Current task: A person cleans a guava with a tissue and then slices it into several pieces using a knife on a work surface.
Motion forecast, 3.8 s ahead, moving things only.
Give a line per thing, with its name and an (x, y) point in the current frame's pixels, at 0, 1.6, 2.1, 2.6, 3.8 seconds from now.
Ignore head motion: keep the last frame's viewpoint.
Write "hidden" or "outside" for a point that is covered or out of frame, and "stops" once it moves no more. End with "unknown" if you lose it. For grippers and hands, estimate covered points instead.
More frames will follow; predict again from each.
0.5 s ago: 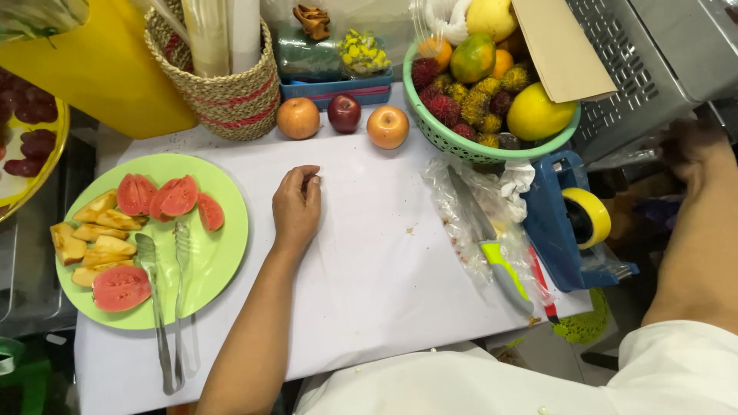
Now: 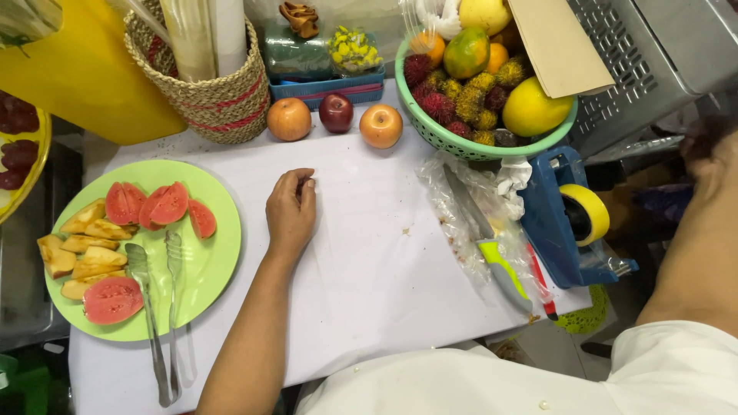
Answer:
clear plastic container: (660, 138) hidden hidden (618, 30) (563, 37)

